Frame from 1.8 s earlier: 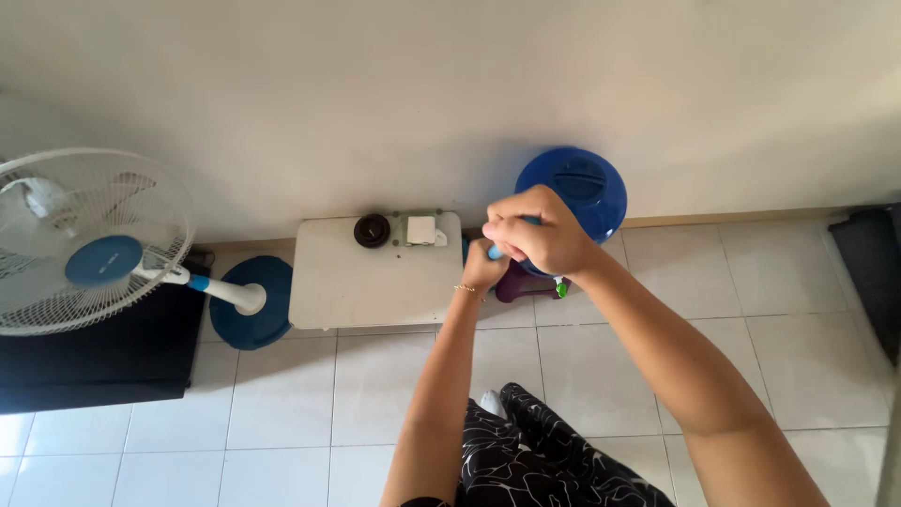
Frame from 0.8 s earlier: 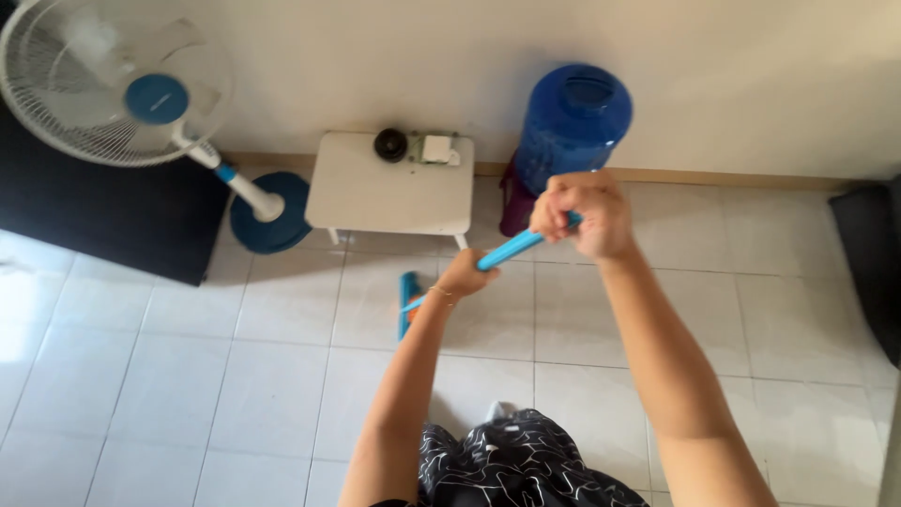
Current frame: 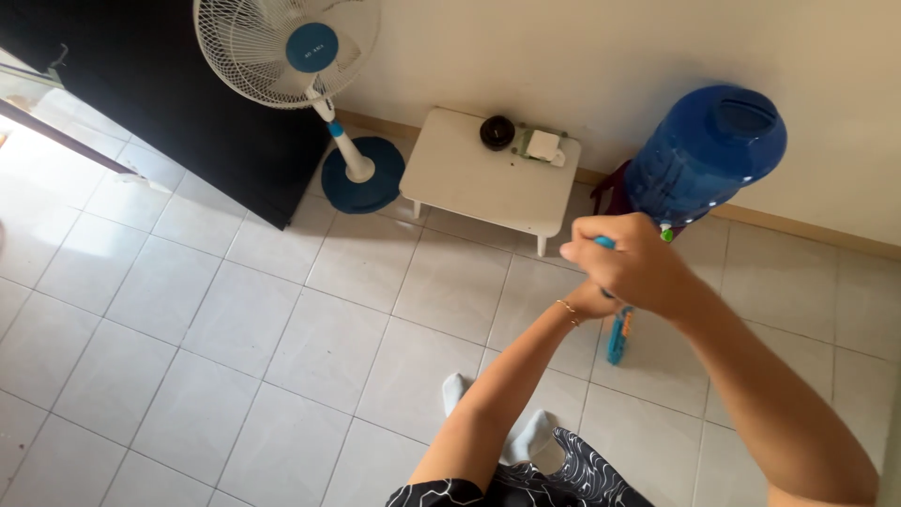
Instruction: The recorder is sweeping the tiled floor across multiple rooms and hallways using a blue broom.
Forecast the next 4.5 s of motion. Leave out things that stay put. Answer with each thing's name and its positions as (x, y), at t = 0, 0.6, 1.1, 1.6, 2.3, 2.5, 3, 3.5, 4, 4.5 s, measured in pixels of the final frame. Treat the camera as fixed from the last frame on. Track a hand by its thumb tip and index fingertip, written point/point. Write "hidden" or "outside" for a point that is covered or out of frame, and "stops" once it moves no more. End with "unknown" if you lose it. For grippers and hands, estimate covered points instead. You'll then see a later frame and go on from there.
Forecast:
blue broom: (617, 313) (414, 257) (377, 268) (435, 387) (435, 360) (439, 352) (443, 365) (404, 405) (333, 495) outside
left hand: (636, 296)/(634, 281) (439, 269)/(431, 270) (456, 280)/(446, 277) (472, 374)/(473, 366) (459, 367)/(448, 368) (462, 359)/(452, 359) (472, 345)/(467, 347) (447, 372)/(450, 359) (413, 430)/(406, 426) outside/(516, 498)
right hand: (579, 248)/(602, 263) (457, 230)/(460, 245) (510, 282)/(511, 293) (393, 479)/(398, 492) (372, 484)/(376, 490) (386, 464)/(391, 470) (407, 453)/(408, 458) (375, 471)/(375, 484) outside outside

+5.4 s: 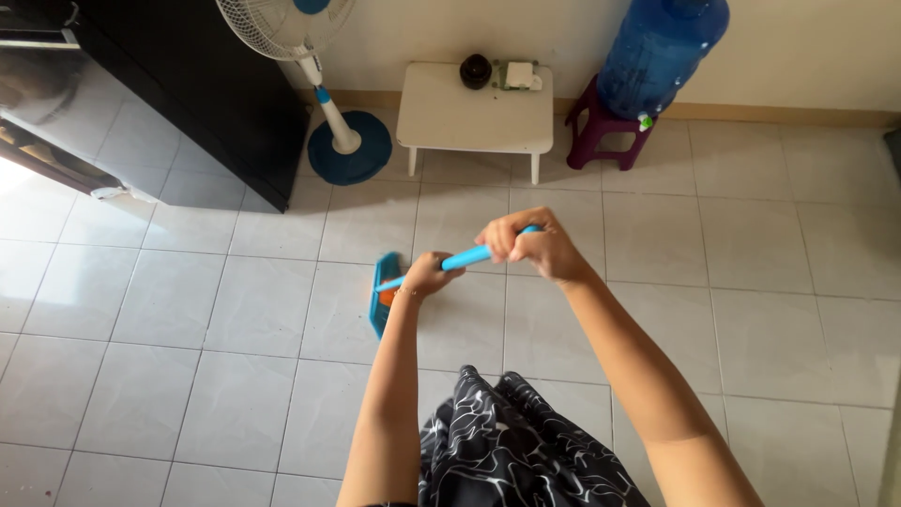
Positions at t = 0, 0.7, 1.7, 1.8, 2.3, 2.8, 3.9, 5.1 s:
blue broom: (445, 265) (548, 232) (404, 207) (486, 179) (505, 182) (382, 131) (411, 82) (264, 63)
left hand: (464, 272)/(459, 268) (574, 245)/(561, 245) (469, 209)/(464, 211) (512, 200)/(506, 199) (534, 200)/(540, 187) (421, 167)/(410, 171) (490, 125)/(494, 120) (333, 82)/(331, 85)
right hand: (516, 254)/(522, 257) (525, 185)/(552, 202) (552, 126)/(549, 154) (581, 86)/(587, 123) (449, 132)/(482, 138) (391, 31)/(408, 51) (368, 61)/(392, 71) outside

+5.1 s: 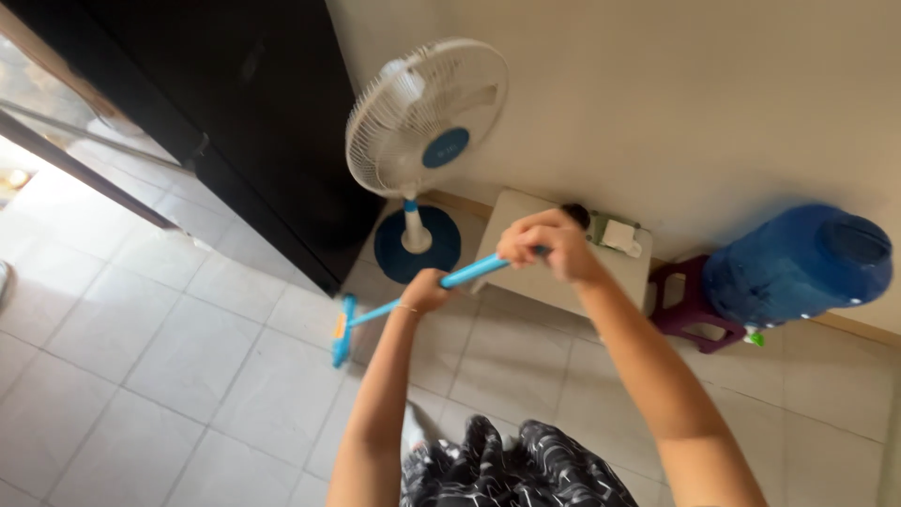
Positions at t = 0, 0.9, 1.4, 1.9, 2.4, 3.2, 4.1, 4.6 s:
blue broom: (401, 303) (439, 204) (412, 187) (441, 177) (442, 201) (449, 197) (457, 175) (440, 177)
left hand: (457, 291)/(453, 289) (465, 215)/(460, 219) (458, 216)/(455, 216) (475, 199)/(468, 202) (464, 217)/(462, 217) (471, 224)/(464, 228) (482, 183)/(475, 193) (459, 212)/(458, 211)
right hand: (527, 237)/(537, 260) (403, 209)/(423, 217) (386, 155)/(407, 175) (436, 111)/(445, 139) (414, 198)/(435, 202) (498, 83)/(503, 114) (459, 158)/(468, 165) (413, 190)/(408, 191)

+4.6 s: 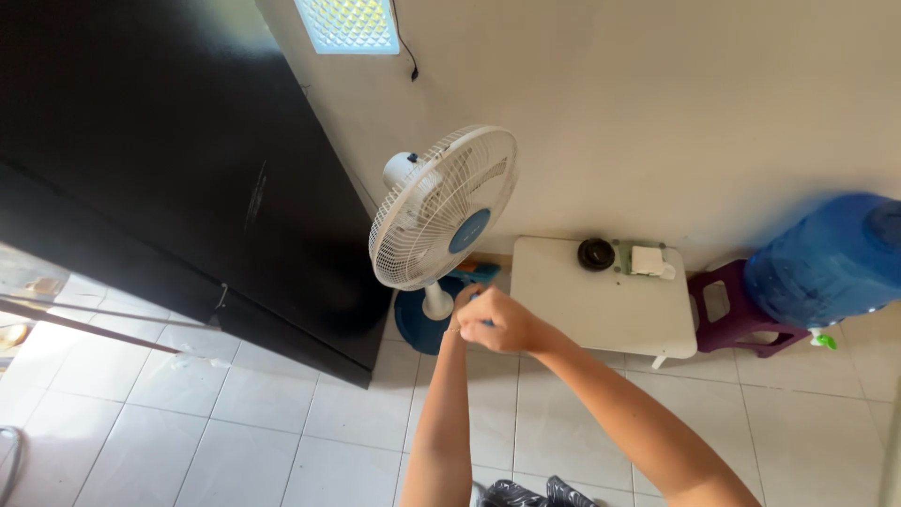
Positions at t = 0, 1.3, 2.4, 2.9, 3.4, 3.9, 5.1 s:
blue broom: (473, 280) (347, 341) (323, 287) (339, 268) (339, 266) (333, 286) (338, 297)
left hand: (488, 296)/(487, 295) (387, 328)/(382, 334) (377, 282)/(373, 289) (393, 260)/(389, 272) (396, 272)/(396, 270) (374, 273)/(367, 281) (384, 296)/(382, 296)
right hand: (470, 333)/(463, 333) (286, 315)/(315, 329) (272, 243)/(278, 267) (271, 229)/(287, 253) (275, 230)/(282, 249) (288, 324)/(306, 327) (289, 255)/(309, 281)

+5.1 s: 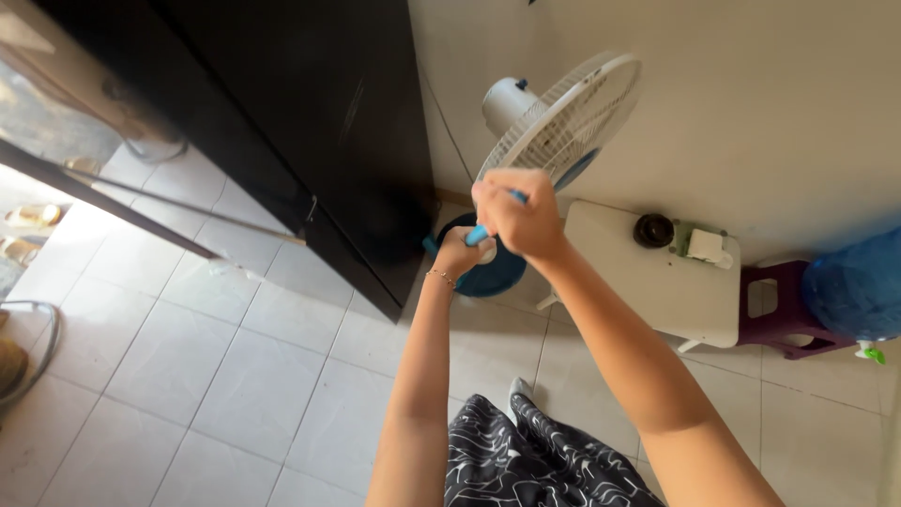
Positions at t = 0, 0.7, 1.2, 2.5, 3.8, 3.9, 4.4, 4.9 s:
blue broom: (473, 238) (494, 354) (557, 414) (382, 380) outside outside outside outside
left hand: (493, 243)/(489, 243) (503, 345)/(496, 343) (617, 390)/(599, 380) (418, 367)/(408, 368) (328, 469)/(339, 489) outside outside outside
right hand: (483, 186)/(498, 219) (578, 278)/(593, 309) (582, 500)/(595, 487) (348, 358)/(367, 368) (123, 455)/(161, 440) outside outside outside

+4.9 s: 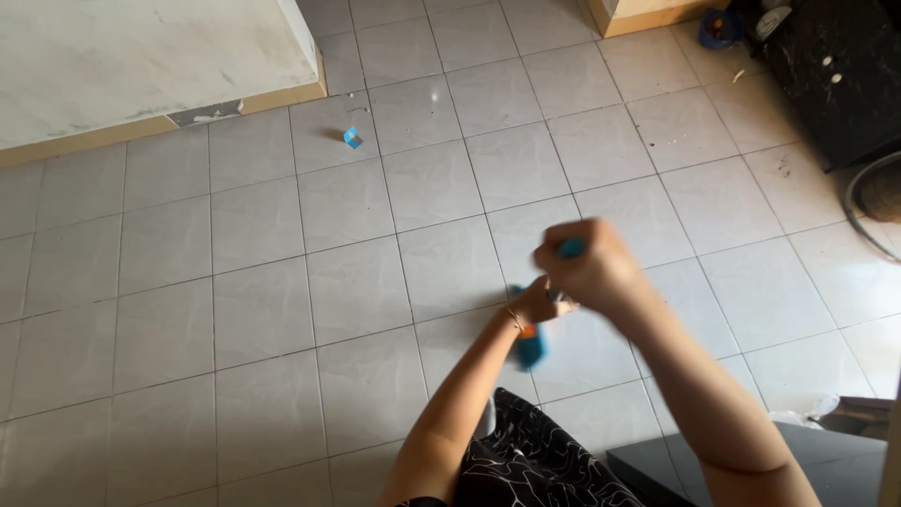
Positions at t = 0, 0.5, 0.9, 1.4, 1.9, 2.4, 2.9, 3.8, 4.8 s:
blue broom: (552, 296) (531, 290) (312, 359) (559, 299) (537, 337) (253, 411) (368, 344) (267, 309) (398, 151)
left hand: (578, 306)/(574, 299) (560, 293)/(532, 308) (360, 333)/(349, 331) (571, 285)/(561, 306) (558, 319)/(556, 316) (321, 365)/(320, 365) (420, 297)/(422, 313) (329, 286)/(330, 289) (440, 167)/(425, 186)
right hand: (538, 257)/(542, 267) (562, 236)/(558, 248) (391, 330)/(384, 339) (578, 244)/(584, 267) (513, 335)/(522, 335) (328, 350)/(329, 366) (302, 320)/(309, 316) (327, 242)/(318, 263) (387, 58)/(392, 80)

